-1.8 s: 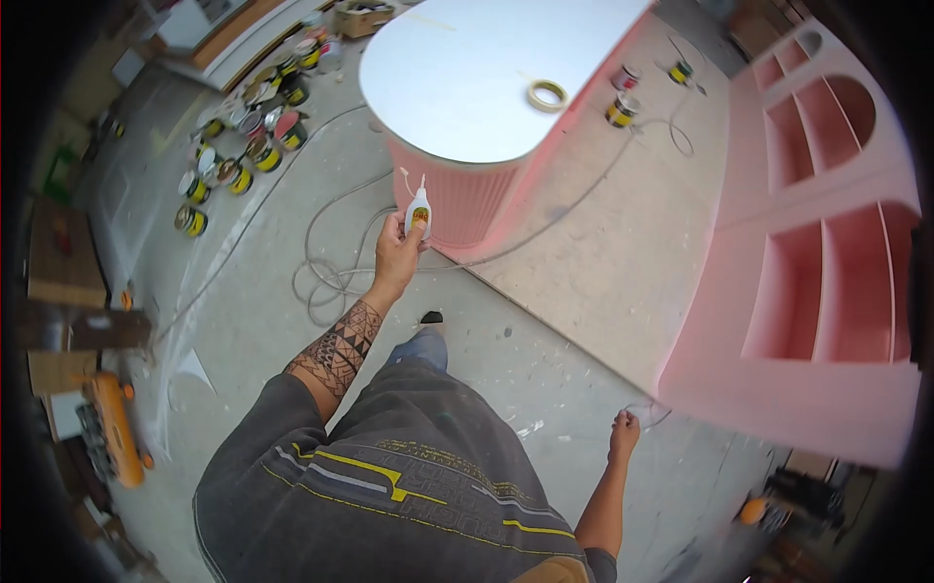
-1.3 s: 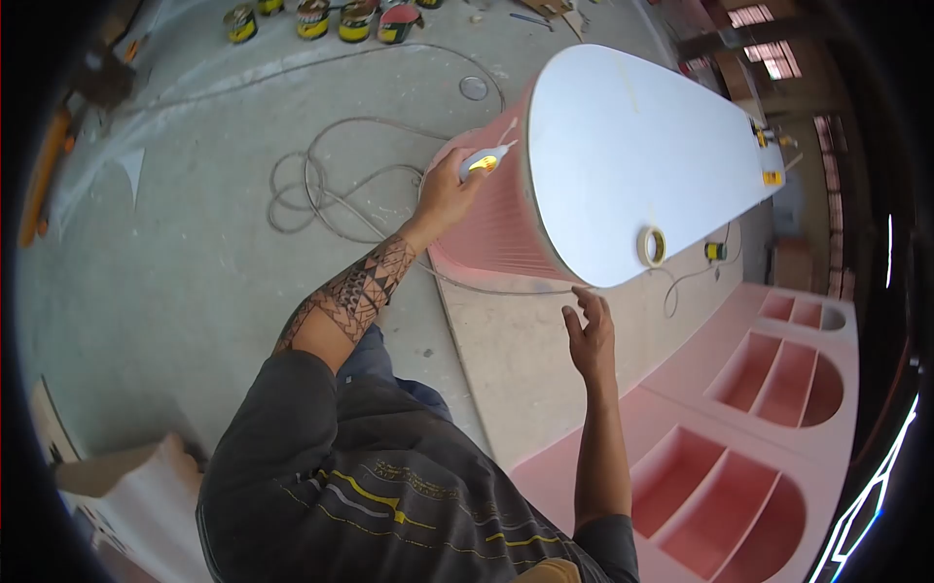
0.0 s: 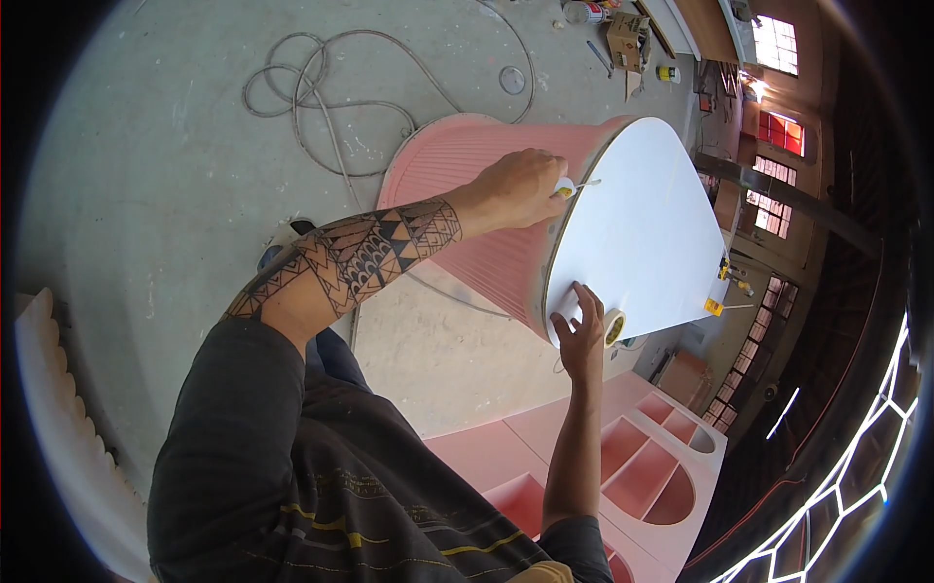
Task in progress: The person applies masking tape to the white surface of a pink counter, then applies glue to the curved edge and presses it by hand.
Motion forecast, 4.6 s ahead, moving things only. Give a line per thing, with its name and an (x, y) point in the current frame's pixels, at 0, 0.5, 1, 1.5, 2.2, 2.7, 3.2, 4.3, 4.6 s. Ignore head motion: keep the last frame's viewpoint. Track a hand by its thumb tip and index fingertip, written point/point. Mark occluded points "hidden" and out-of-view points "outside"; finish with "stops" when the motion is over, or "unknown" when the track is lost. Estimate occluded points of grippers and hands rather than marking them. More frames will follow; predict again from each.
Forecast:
small white glue bottle with yellow label: (563, 188) (550, 219) (540, 247) (533, 275) (527, 312) (487, 322) (468, 215) (556, 197) (529, 201)
left hand: (558, 200)/(549, 186) (547, 231)/(537, 217) (538, 259)/(527, 245) (531, 287)/(519, 273) (526, 327)/(512, 309) (475, 331)/(488, 312) (462, 229)/(465, 206) (550, 207)/(551, 188) (524, 210)/(523, 191)
right hand: (556, 316)/(577, 285) (557, 316)/(578, 285) (558, 315)/(579, 284) (559, 314)/(580, 283) (572, 290)/(593, 244) (565, 274)/(584, 215) (566, 279)/(577, 223) stops

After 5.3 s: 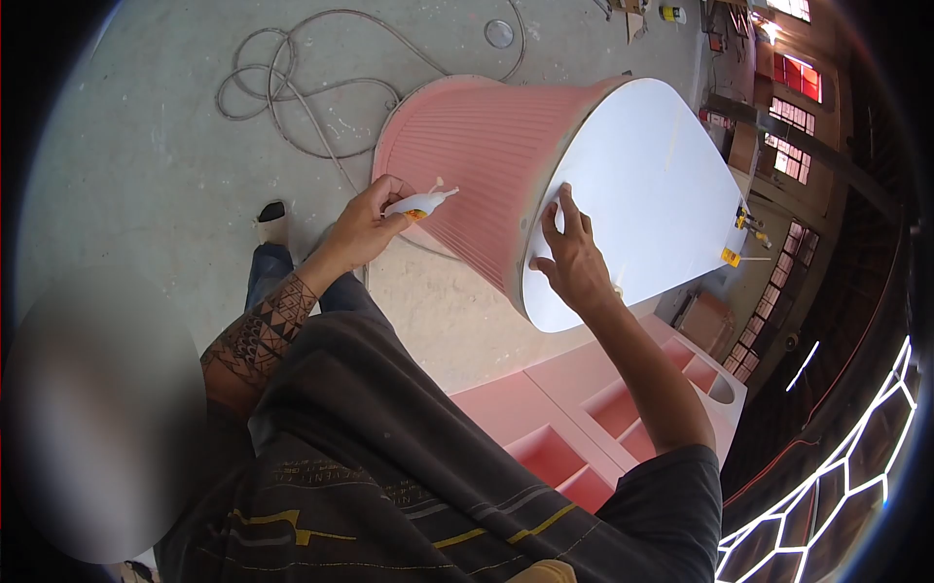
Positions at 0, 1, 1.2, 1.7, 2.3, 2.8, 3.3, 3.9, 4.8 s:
small white glue bottle with yellow label: (416, 206) (244, 204) (189, 250) (230, 196) (216, 231) (236, 213) (229, 233) stops
left hand: (405, 216)/(409, 197) (250, 212)/(246, 194) (198, 249)/(189, 246) (240, 204)/(232, 193) (224, 237)/(217, 215) (249, 219)/(245, 199) (245, 237)/(239, 223) (240, 248)/(233, 229) (239, 242)/(235, 224)
right hand: (539, 267)/(545, 210) (537, 262)/(548, 205) (538, 261)/(548, 204) (533, 254)/(544, 198) (531, 247)/(543, 194) (533, 249)/(544, 197) stops

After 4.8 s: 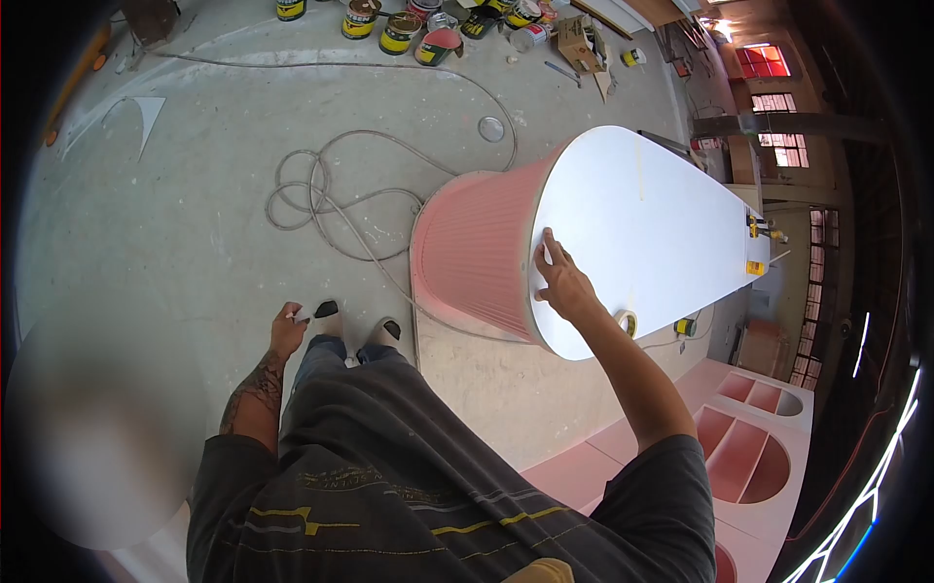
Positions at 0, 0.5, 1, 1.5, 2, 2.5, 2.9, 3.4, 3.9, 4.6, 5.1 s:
small white glue bottle with yellow label: (299, 315) (303, 310) (306, 313) (305, 316) (304, 317) (306, 318) (301, 325) (299, 329) (294, 319) (420, 188) (473, 133)
left hand: (304, 320)/(300, 307) (307, 316)/(304, 303) (312, 321)/(307, 304) (310, 321)/(307, 308) (307, 322)/(304, 309) (309, 326)/(305, 310) (306, 327)/(302, 317) (304, 332)/(300, 322) (299, 325)/(295, 312) (421, 197)/(419, 179) (464, 138)/(474, 127)

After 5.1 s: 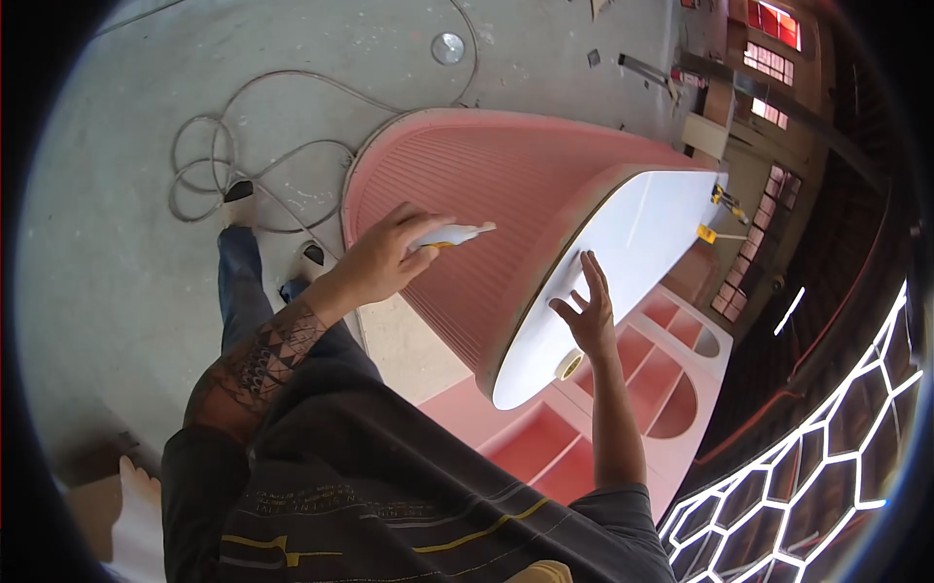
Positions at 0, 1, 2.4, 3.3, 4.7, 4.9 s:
small white glue bottle with yellow label: (447, 236) (477, 201) (492, 212) (636, 134) (641, 153) (637, 153)
left hand: (434, 250)/(448, 218) (469, 210)/(477, 188) (491, 224)/(491, 200) (636, 133)/(634, 125) (636, 152)/(637, 145) (635, 151)/(632, 146)
right hand: (551, 302)/(582, 253) (548, 296)/(588, 253) (551, 295)/(597, 247) (603, 234)/(631, 213) (599, 229)/(629, 211) (613, 217)/(641, 201)

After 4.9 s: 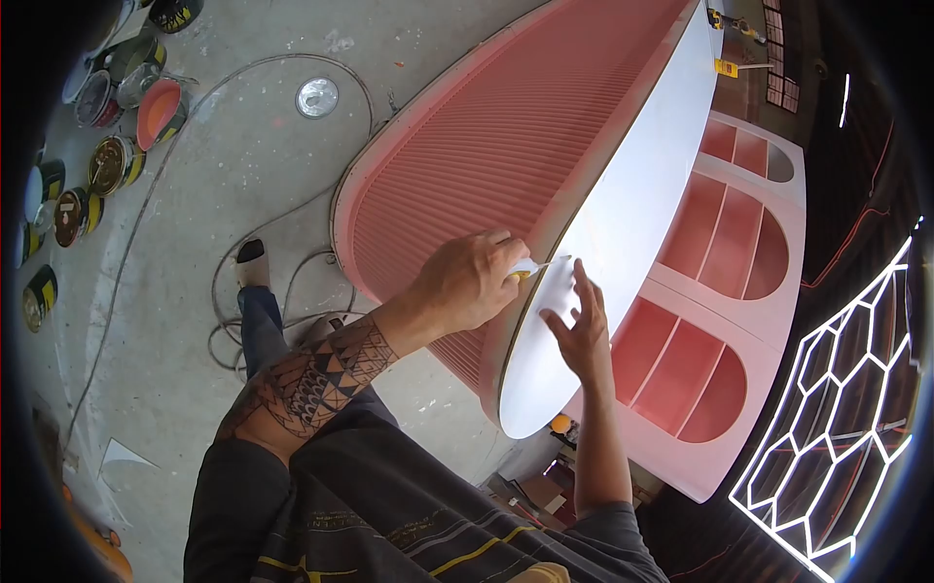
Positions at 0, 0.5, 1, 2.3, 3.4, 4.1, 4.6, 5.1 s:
small white glue bottle with yellow label: (522, 268) (425, 246) (461, 221) (465, 246) (366, 302) (359, 292) (363, 287) (366, 288)
left hand: (516, 277)/(515, 255) (420, 251)/(423, 229) (454, 229)/(458, 211) (460, 258)/(461, 234) (364, 312)/(361, 295) (359, 303)/(354, 285) (362, 296)/(357, 276) (364, 297)/(361, 279)
right hand: (543, 314)/(577, 262) (548, 290)/(562, 245) (551, 295)/(561, 244) (556, 299)/(571, 249) (502, 253)/(520, 213) (558, 242)/(570, 204) (555, 255)/(563, 216) (547, 260)/(556, 219)

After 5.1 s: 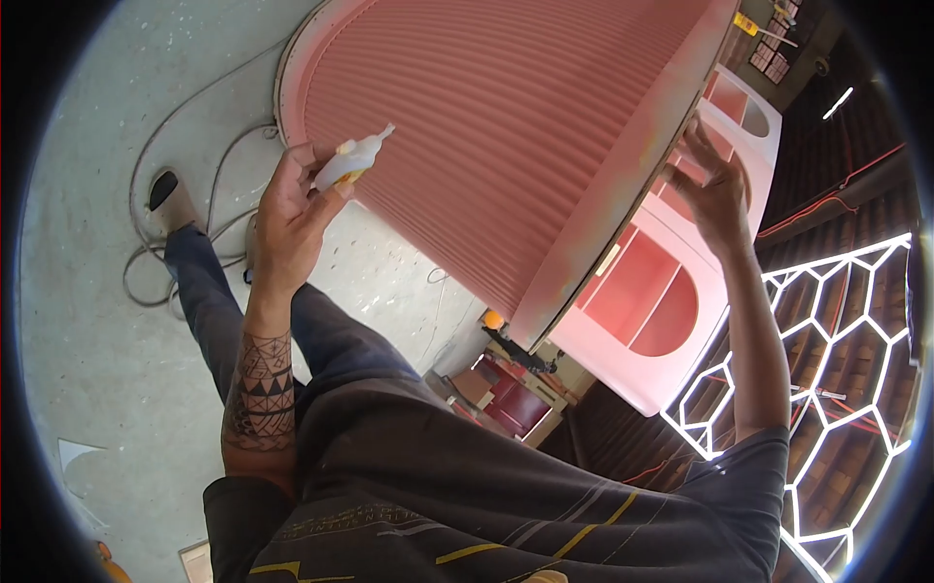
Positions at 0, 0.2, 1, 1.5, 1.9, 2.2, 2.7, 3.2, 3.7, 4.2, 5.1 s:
small white glue bottle with yellow label: (349, 162) (354, 165) (356, 157) (372, 156) (368, 158) (365, 152) (367, 152) (362, 155) (360, 151) (351, 155) (314, 160)
left hand: (346, 178)/(340, 145) (348, 186)/(342, 151) (354, 177)/(346, 141) (368, 174)/(361, 138) (364, 177)/(358, 140) (361, 168)/(356, 136) (362, 170)/(357, 138) (358, 173)/(352, 138) (359, 171)/(352, 135) (350, 173)/(342, 139) (313, 179)/(306, 144)
right hand: (658, 166)/(675, 116) (660, 167)/(678, 118) (653, 163)/(670, 119) (650, 163)/(666, 118) (649, 164)/(663, 116) (650, 165)/(661, 121) (649, 167)/(660, 122) (648, 167)/(657, 125) (649, 167)/(659, 122) stops

